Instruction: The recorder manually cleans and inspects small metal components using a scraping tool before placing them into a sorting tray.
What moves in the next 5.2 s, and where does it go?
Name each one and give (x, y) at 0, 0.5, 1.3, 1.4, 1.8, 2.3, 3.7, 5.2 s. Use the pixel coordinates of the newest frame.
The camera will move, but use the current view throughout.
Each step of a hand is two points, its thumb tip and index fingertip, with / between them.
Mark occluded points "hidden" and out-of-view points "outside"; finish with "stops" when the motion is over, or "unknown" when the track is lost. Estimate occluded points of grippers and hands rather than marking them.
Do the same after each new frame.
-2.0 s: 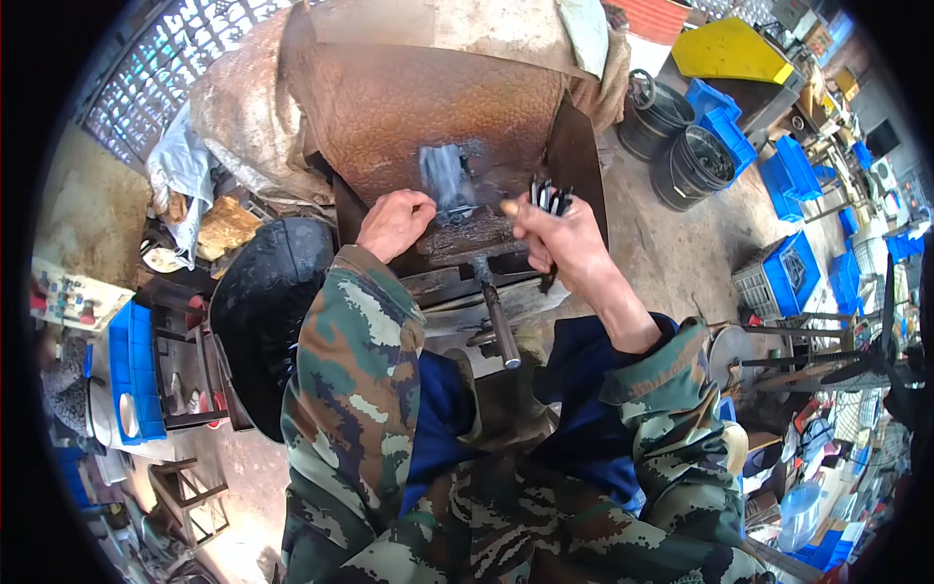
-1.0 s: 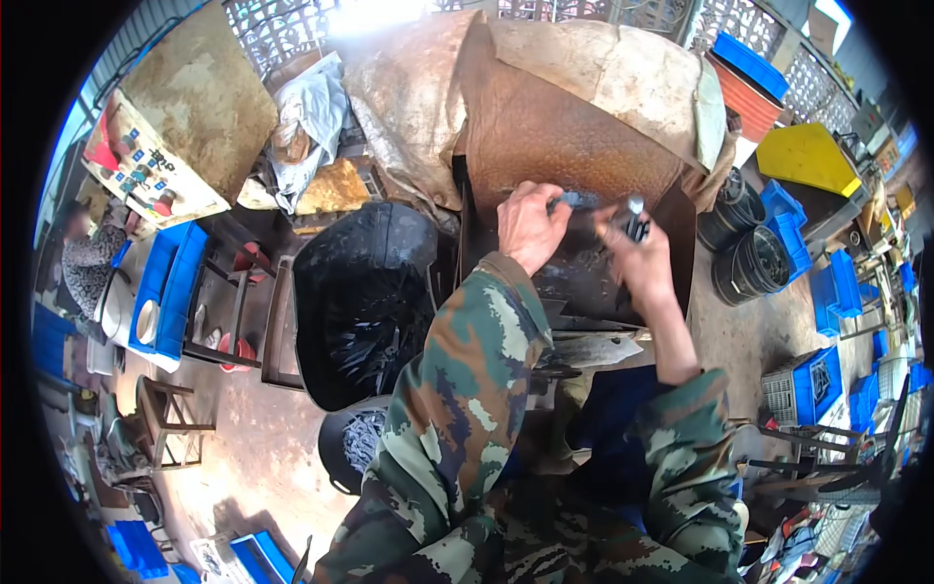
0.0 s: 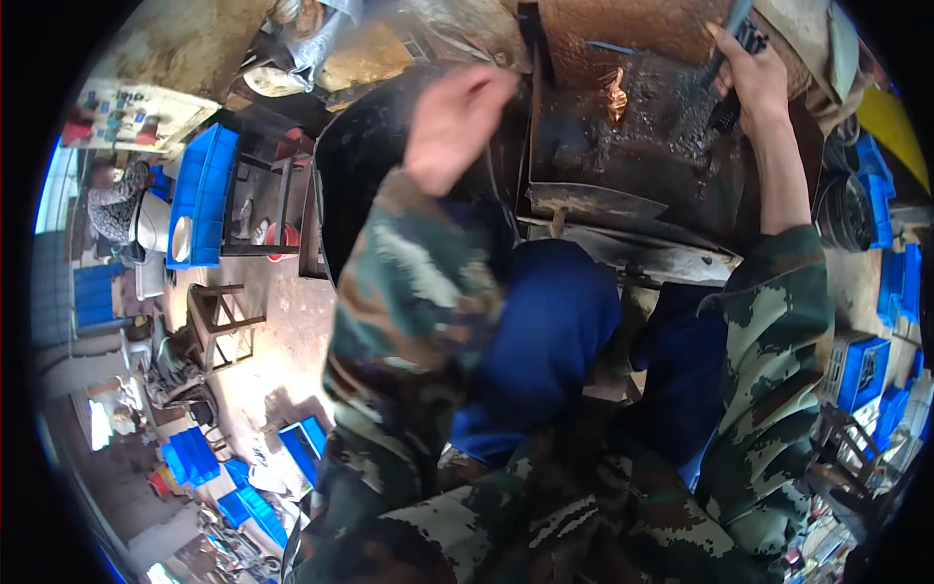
bunch of dark metal parts: (737, 70) (738, 80) (739, 82) (736, 82) (736, 87) (732, 93) (724, 49) (736, 89)
rusty metal fixture plate with rod handle: (689, 85) (689, 95) (688, 94) (686, 96) (690, 96) (693, 94) (693, 95) (701, 123)
curved dark metal part: hidden hidden hidden hidden hidden (401, 240) (764, 37) (705, 60)
left hand: (505, 86)/(514, 84) (443, 246)/(436, 227) (448, 258)/(448, 231) (445, 263)/(444, 238) (441, 259)/(439, 240) (412, 245)/(407, 243) (764, 68)/(761, 70) (698, 80)/(689, 82)
right hand: (714, 32)/(713, 33) (716, 33)/(725, 44) (716, 32)/(725, 42) (713, 30)/(721, 42) (714, 30)/(719, 43) (709, 28)/(716, 42) (692, 29)/(696, 36) (708, 28)/(708, 44)

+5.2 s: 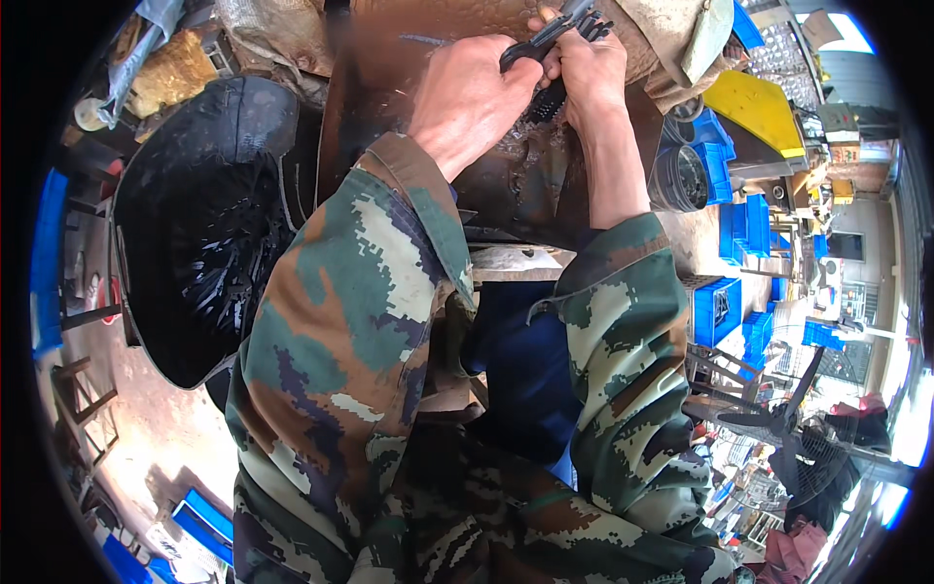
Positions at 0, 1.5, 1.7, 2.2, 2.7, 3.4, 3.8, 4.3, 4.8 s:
bunch of dark metal parts: (569, 73) (559, 72) (560, 71) (559, 72) (553, 74) stops
curved dark metal part: (537, 44) (535, 55) (538, 55) (538, 53) (531, 52) (534, 60) (535, 61) (536, 65) (537, 70)
left hand: (525, 65)/(513, 68) (531, 75)/(527, 78) (534, 76)/(528, 78) (534, 75)/(526, 77) (529, 75)/(516, 82) (534, 80)/(522, 84) (531, 81)/(523, 80) stops

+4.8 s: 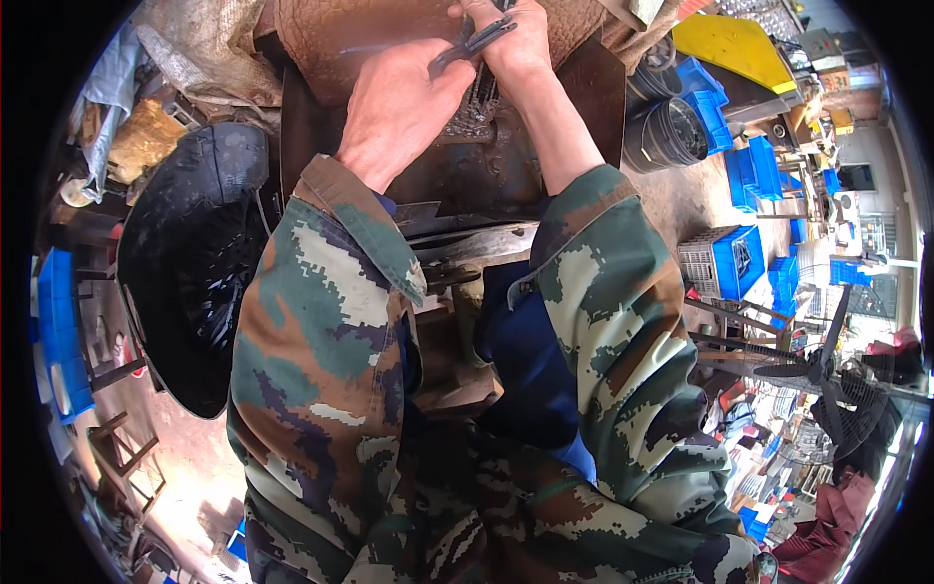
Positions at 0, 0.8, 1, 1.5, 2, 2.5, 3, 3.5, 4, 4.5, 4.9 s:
bunch of dark metal parts: (490, 55) (489, 64) (491, 65) (491, 70) (490, 72) (488, 72) (488, 70) (489, 50) (497, 75) (464, 211) (477, 239)
rusty metal fixture plate with rod handle: (468, 102) (469, 104) (471, 105) (472, 107) (471, 109) (471, 109) (470, 107) (462, 86) (448, 84) (453, 176) (462, 207)
curved dark metal part: (466, 48) (467, 54) (470, 55) (474, 58) (474, 61) (476, 63) (471, 60) (442, 37) (403, 23) (377, 46) (396, 109)
left hand: (461, 68)/(456, 65) (460, 75)/(456, 67) (463, 76)/(459, 70) (467, 80)/(460, 77) (465, 83)/(457, 83) (466, 84)/(455, 85) (466, 81)/(460, 75) (447, 53)/(442, 56) (413, 40)/(406, 45) (384, 58)/(378, 66) (392, 125)/(379, 126)
right hand: outside/(468, 7) outside/(466, 6) outside/(467, 6) outside/(469, 7) outside/(465, 10) outside/(464, 8) outside/(467, 9) outside/(468, 16) (442, 33)/(453, 47) (458, 239)/(447, 199) (488, 253)/(458, 230)

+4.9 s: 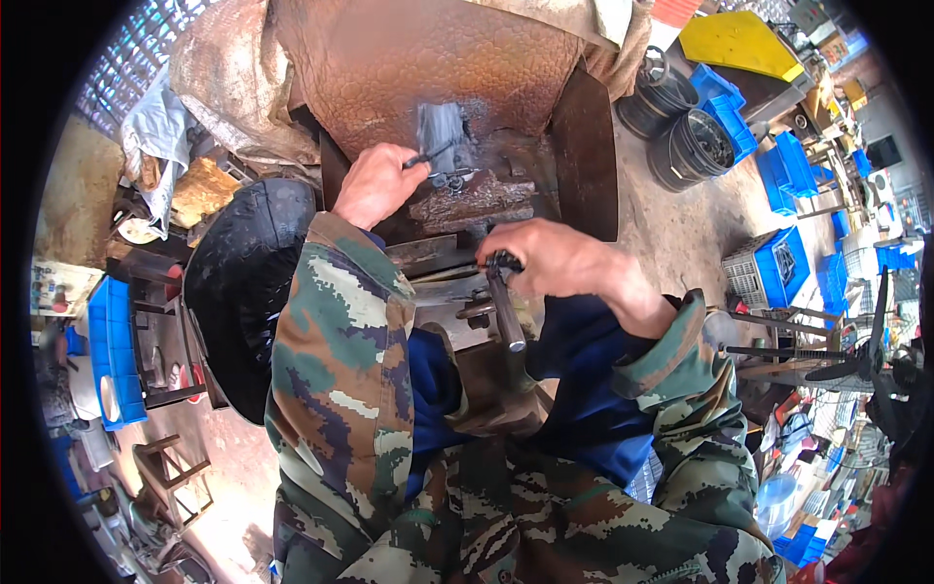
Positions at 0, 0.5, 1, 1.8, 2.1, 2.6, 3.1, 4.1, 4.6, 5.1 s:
bunch of dark metal parts: (502, 263) (560, 168) (533, 147) (594, 166) (593, 164) (561, 197) (527, 285) (491, 79) (482, 107) (529, 78)
rusty metal fixture plate with rod handle: (482, 234) (492, 227) (492, 227) (492, 227) (492, 227) (492, 227) (485, 222) (467, 119) (435, 113) (435, 113)
curved dark metal part: (426, 156) (430, 143) (457, 105) (453, 164) (455, 166) (421, 146) (406, 134) (423, 98) (410, 88) (441, 70)
curved dark metal part: hidden (463, 147) (478, 141) (556, 149) (579, 148) hidden hidden hidden hidden hidden
left hand: (423, 170)/(414, 172) (430, 159)/(431, 161) (468, 122)/(479, 134) (443, 177)/(446, 176) (440, 176)/(443, 174) (415, 156)/(411, 159) (401, 149)/(396, 150) (424, 106)/(435, 113) (422, 82)/(444, 85) (455, 64)/(477, 74)
right hand: (512, 275)/(485, 257) (531, 135)/(523, 135) (504, 109)/(500, 116) (606, 105)/(584, 109) (605, 102)/(587, 108) (534, 203)/(530, 197) (520, 298)/(501, 274) (450, 54)/(463, 60) (497, 51)/(495, 51) (492, 49)/(517, 33)

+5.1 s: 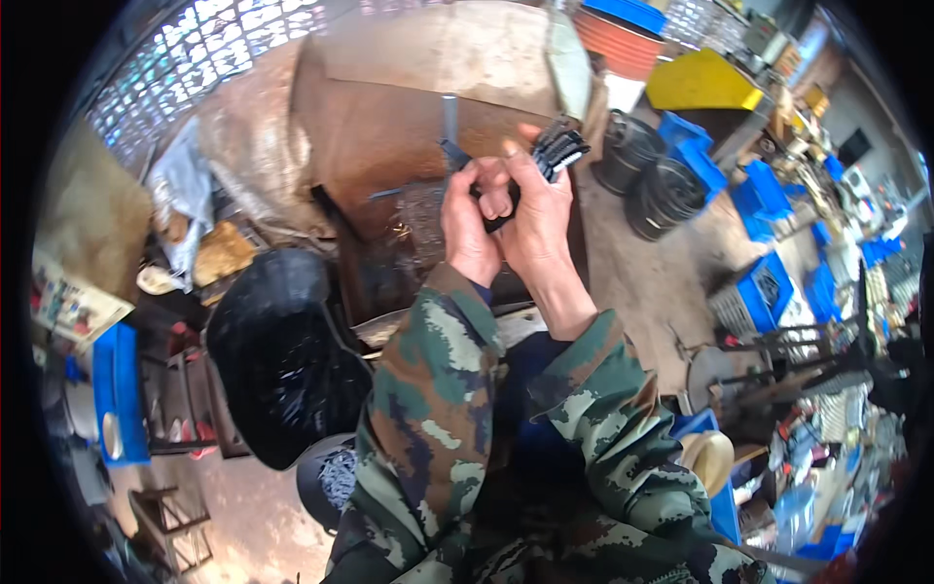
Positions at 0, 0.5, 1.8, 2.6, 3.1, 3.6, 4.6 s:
bunch of dark metal parts: (534, 172) (622, 264) (636, 300) (661, 331) (728, 451) (693, 457) (687, 460)
curved dark metal part: (463, 165) (588, 198) (610, 242) (628, 273) (630, 330) (612, 325) (610, 322)
left hand: (474, 160)/(492, 169) (609, 214)/(616, 213) (637, 253)/(639, 246) (651, 300)/(652, 286) (622, 341)/(610, 343) (605, 330)/(593, 334) (604, 328)/(596, 333)
right hand: (508, 151)/(523, 133) (591, 268)/(589, 253) (628, 341)/(625, 330) (668, 372)/(655, 382) (735, 473)/(733, 473) (690, 464)/(693, 467) (695, 473)/(692, 472)

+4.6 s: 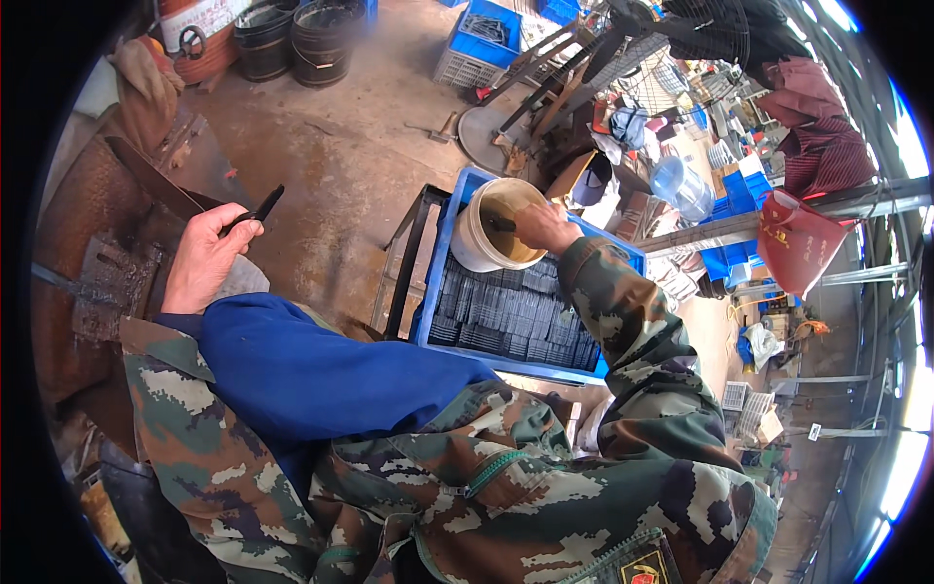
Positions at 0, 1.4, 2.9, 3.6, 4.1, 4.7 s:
bunch of dark metal parts: (506, 225) (582, 321) (580, 324) hidden hidden hidden
curved dark metal part: (257, 213) (249, 218) (254, 220) (132, 190) (61, 280) (66, 277)
left hand: (255, 225)/(256, 236) (248, 228)/(246, 239) (250, 231)/(253, 242) (139, 199)/(150, 199) (69, 292)/(79, 281) (71, 281)/(79, 274)
right hand: (525, 229)/(523, 230) (590, 322)/(582, 334) (579, 313)/(582, 310) (555, 206)/(552, 199) (106, 195)/(107, 172) (73, 259)/(72, 240)

